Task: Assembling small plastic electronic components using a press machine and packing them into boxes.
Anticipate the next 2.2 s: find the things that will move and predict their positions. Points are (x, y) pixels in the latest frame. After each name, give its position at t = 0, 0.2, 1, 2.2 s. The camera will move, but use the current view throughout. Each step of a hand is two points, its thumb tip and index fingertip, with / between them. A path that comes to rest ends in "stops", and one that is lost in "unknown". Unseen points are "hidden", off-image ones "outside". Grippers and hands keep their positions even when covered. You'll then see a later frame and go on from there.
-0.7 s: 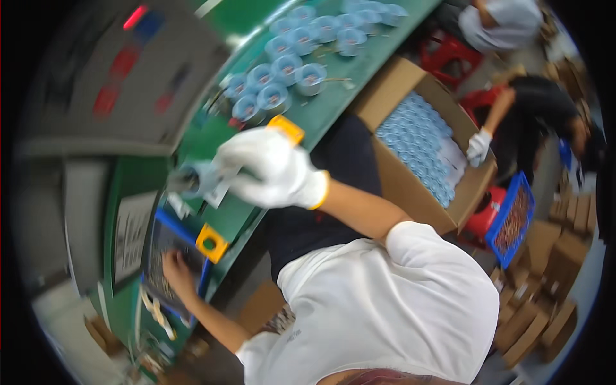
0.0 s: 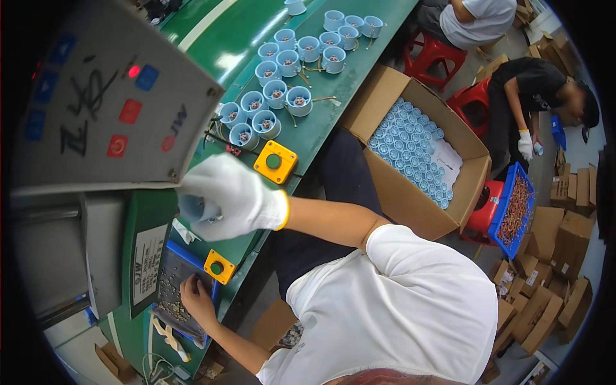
light blue plastic socket cup: (195, 207) (264, 63) hidden hidden
left hand: (197, 281)/(194, 275) (201, 282)/(199, 280) (202, 289)/(198, 287) (214, 269)/(208, 266)
right hand: (203, 217)/(185, 186) (235, 100)/(244, 88) (306, 113)/(309, 102) (215, 221)/(199, 195)

